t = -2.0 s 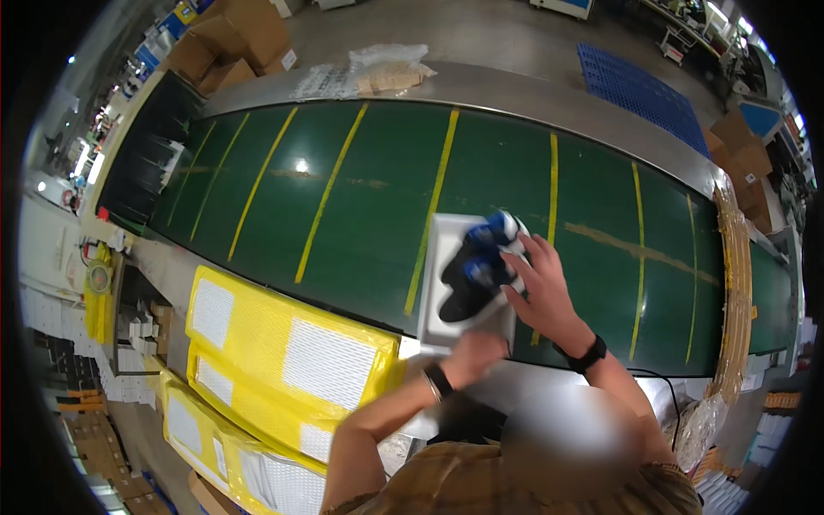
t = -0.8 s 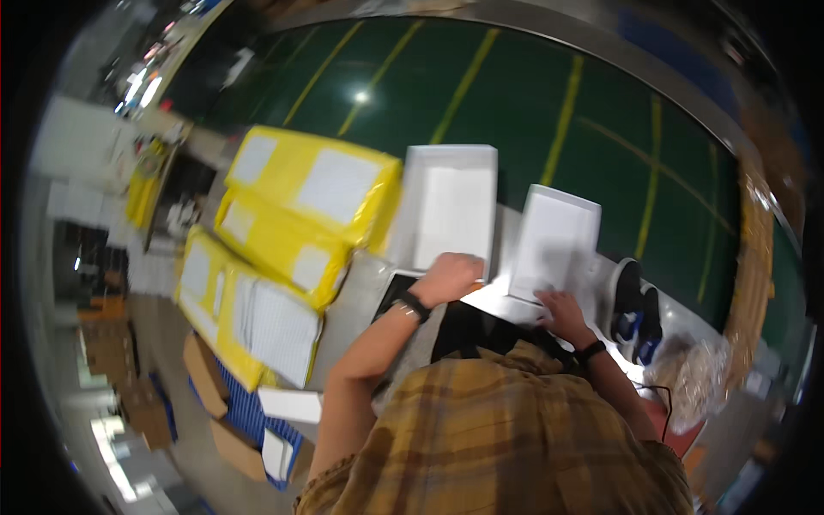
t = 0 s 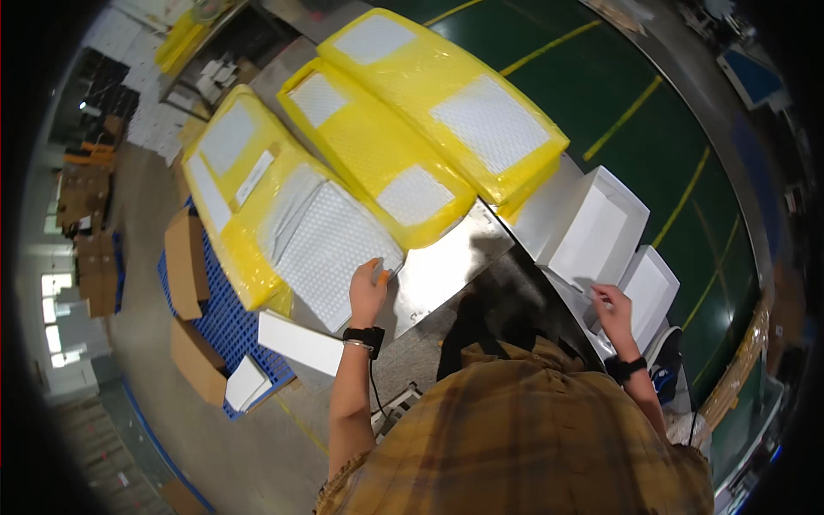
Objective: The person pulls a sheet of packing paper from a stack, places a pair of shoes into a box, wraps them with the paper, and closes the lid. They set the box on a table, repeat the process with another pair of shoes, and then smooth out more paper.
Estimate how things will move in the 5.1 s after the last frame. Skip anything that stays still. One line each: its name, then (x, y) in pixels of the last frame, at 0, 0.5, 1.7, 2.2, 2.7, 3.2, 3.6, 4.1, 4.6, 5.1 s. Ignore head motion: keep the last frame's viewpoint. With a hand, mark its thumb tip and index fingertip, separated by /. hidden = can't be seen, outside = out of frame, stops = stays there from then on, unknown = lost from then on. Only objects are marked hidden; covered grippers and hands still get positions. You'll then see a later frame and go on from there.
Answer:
white shoe box: (595, 234) (595, 242) (635, 204) (635, 204) (635, 204) (635, 204) (635, 204) (635, 204) (635, 204) (604, 233)
black and blue sneaker: (669, 384) (669, 384) (669, 384) (669, 384) (676, 389) (592, 236) (570, 245) hidden hidden hidden
black and blue sneaker: (663, 358) (663, 358) (663, 358) (663, 358) (663, 358) (663, 358) (663, 358) (657, 356) (661, 277) (598, 236)
sheet of white packing paper: hidden hidden (595, 227) (577, 262) (575, 246) (587, 231) (640, 245) (631, 258) (702, 265) (702, 265)
left hand: (386, 272)/(377, 261) (429, 194)/(424, 178) (531, 173)/(535, 169) (480, 162)/(473, 154) (470, 166)/(470, 145) (483, 164)/(479, 142) (555, 222)/(548, 192) (577, 261)/(584, 237) (651, 317)/(661, 310) (614, 224)/(590, 224)
right hand: (595, 297)/(595, 287) (576, 299)/(573, 287) (636, 304)/(626, 299) (669, 343)/(665, 348) (666, 395)/(680, 397) (593, 240)/(590, 238) (562, 239)/(564, 238) (642, 381)/(656, 382) (653, 342)/(665, 329) (596, 304)/(575, 309)

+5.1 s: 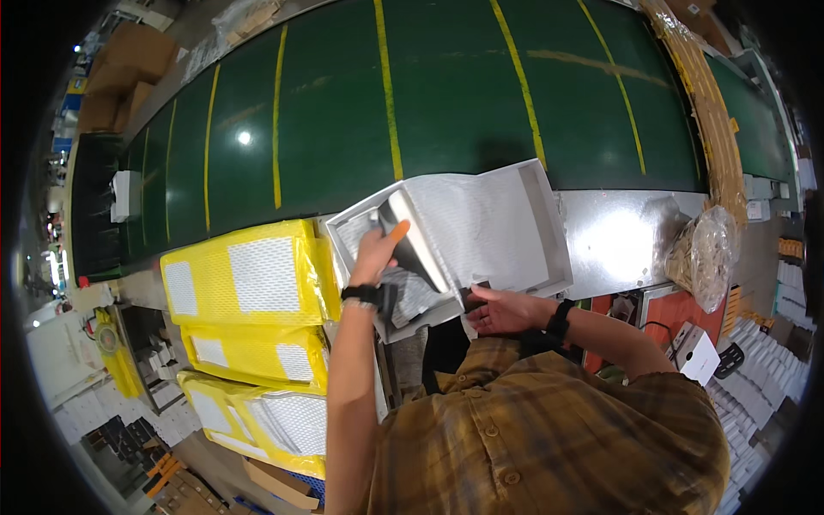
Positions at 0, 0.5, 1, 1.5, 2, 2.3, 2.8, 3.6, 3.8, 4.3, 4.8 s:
white shoe box: (393, 261) (384, 263) (384, 263) (384, 263) (415, 267) (430, 262) (716, 159) hidden hidden hidden hidden
white shoe box lid: (525, 229) (525, 229) (518, 227) (335, 264) (414, 248) (430, 248) (722, 150) hidden hidden hidden hidden
sheet of white packing paper: (457, 238) (437, 254) (379, 269) (406, 242) hidden hidden hidden hidden hidden hidden hidden
left hand: (406, 223)/(398, 238) (382, 228)/(379, 217) (427, 282)/(401, 239) (315, 310)/(318, 280) (404, 264)/(386, 252) (396, 270)/(415, 264) (452, 297)/(450, 281) (359, 435)/(354, 435) (343, 441)/(343, 447) (331, 436)/(326, 447) (345, 410)/(331, 414)
right hand: (474, 291)/(465, 308) (439, 302)/(441, 274) (491, 275)/(502, 246) (402, 335)/(374, 312) (451, 256)/(466, 230) (454, 266)/(468, 238) (747, 198)/(723, 176) (337, 389)/(327, 377) (315, 397)/(302, 381) (298, 390)/(281, 379) (280, 410)/(268, 408)

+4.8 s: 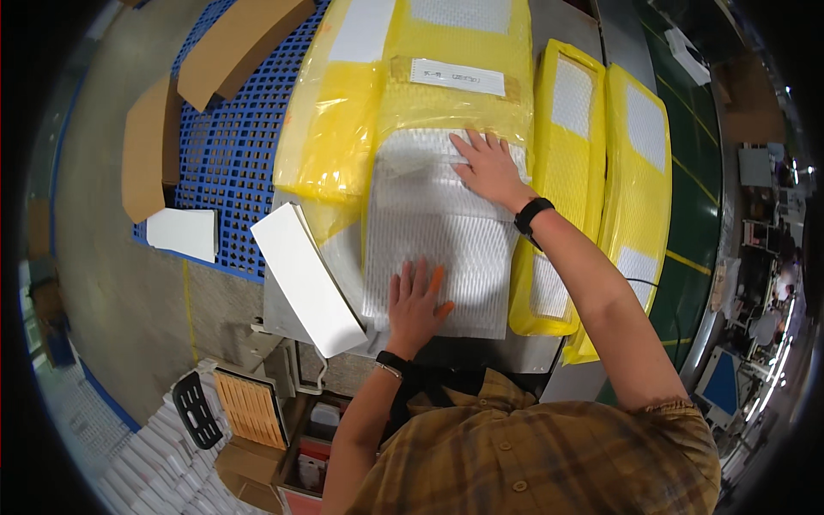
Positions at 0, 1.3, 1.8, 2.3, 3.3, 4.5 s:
stack of white packing paper: (442, 232) (447, 212) (453, 218) (476, 226) (487, 235) (475, 235)
left hand: (450, 303)/(438, 269) (447, 154)/(432, 124) (450, 146)/(438, 122) (462, 166)/(462, 140) (440, 185)/(432, 151) (474, 338)/(474, 286)
right hand: (455, 168)/(456, 136) (452, 127)/(461, 121) (476, 171)/(473, 152) (485, 292)/(521, 276) (475, 308)/(483, 303) (485, 270)/(481, 282)

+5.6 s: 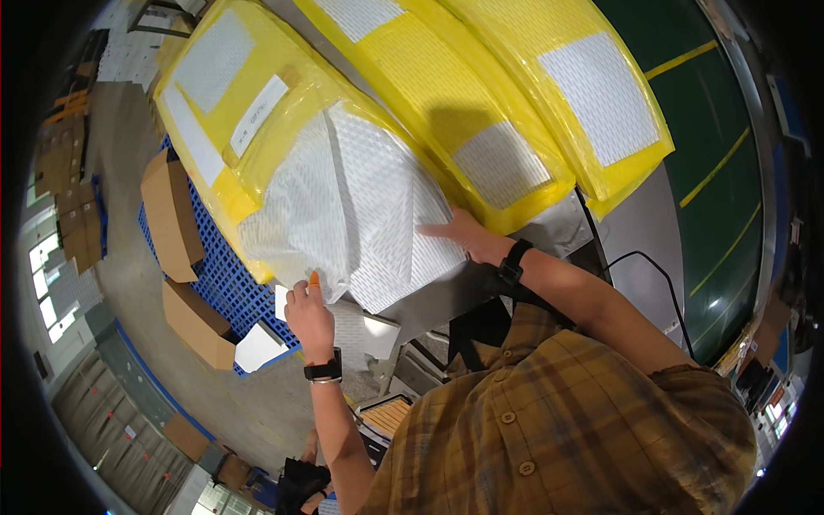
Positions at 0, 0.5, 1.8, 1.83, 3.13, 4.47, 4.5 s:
left hand: (314, 303)/(313, 275) (437, 291)/(392, 257) (384, 268)/(335, 246) (381, 268)/(328, 252) (370, 280)/(352, 240) (419, 259)/(423, 236) (422, 258)/(428, 233)
right hand: (420, 232)/(432, 210) (433, 243)/(437, 219) (382, 229)/(367, 213) (379, 224)/(365, 214) (390, 224)/(377, 227) (483, 256)/(482, 253) (485, 254)/(485, 251)

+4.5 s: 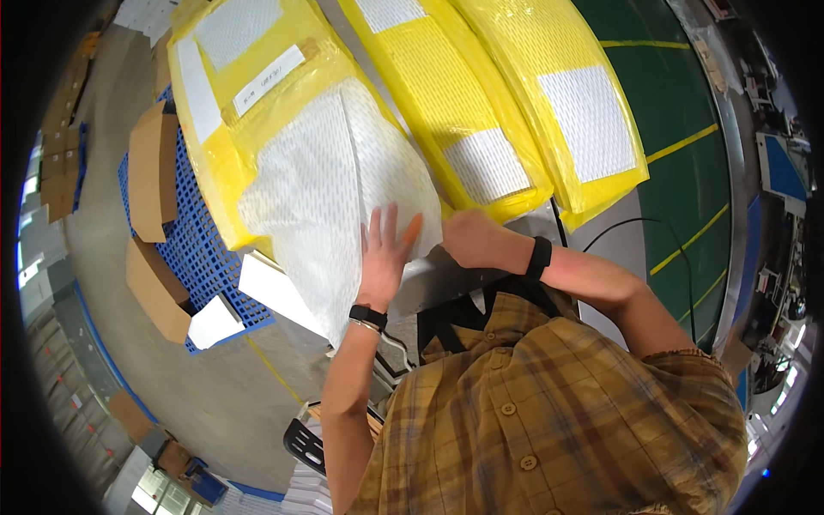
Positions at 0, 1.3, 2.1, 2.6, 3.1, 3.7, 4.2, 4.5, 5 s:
left hand: (396, 246)/(405, 221) (387, 262)/(397, 226) (345, 275)/(330, 259) (360, 262)/(323, 257) (335, 257)/(336, 246) (348, 266)/(349, 249) (330, 269)/(326, 245) (331, 275)/(333, 255) (333, 274)/(335, 273)
right hand: (459, 248)/(458, 246) (439, 253)/(438, 245) (379, 236)/(364, 229) (381, 232)/(365, 228) (353, 255)/(313, 220) (368, 220)/(340, 206) (363, 233)/(339, 233) (355, 252)/(340, 252) (373, 246)/(351, 247)

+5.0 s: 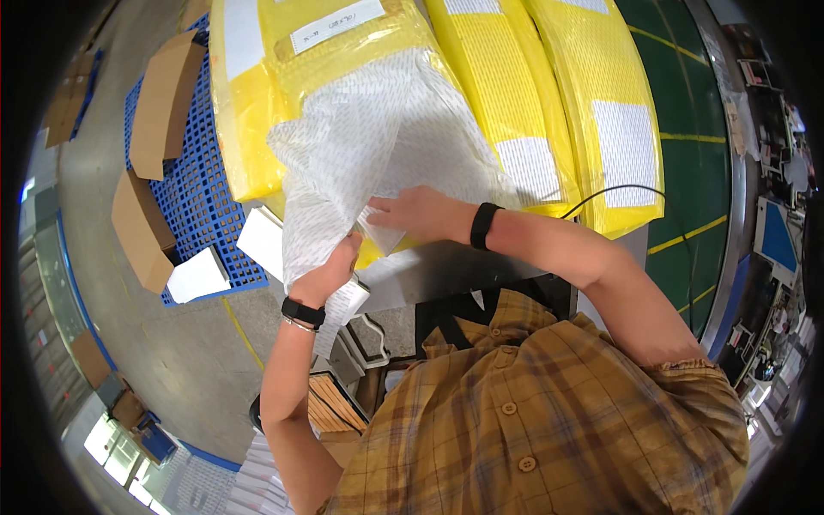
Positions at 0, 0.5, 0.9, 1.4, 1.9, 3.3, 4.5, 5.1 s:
stack of white packing paper: (390, 148) (382, 148) (381, 154) (378, 152) (378, 155) (390, 145) (386, 139) (368, 139)
left hand: (350, 247)/(351, 247) (355, 263)/(357, 258) (359, 265)/(361, 261) (368, 260)/(367, 256) (365, 269)/(372, 261) (436, 203)/(460, 198) (423, 207)/(440, 208) (439, 193)/(451, 183)
right hand: (399, 226)/(375, 223) (381, 215)/(362, 203) (377, 239)/(367, 238) (392, 252)/(357, 241) (392, 252)/(380, 251) (408, 275)/(410, 271) (469, 244)/(464, 239) (469, 240)/(468, 238)

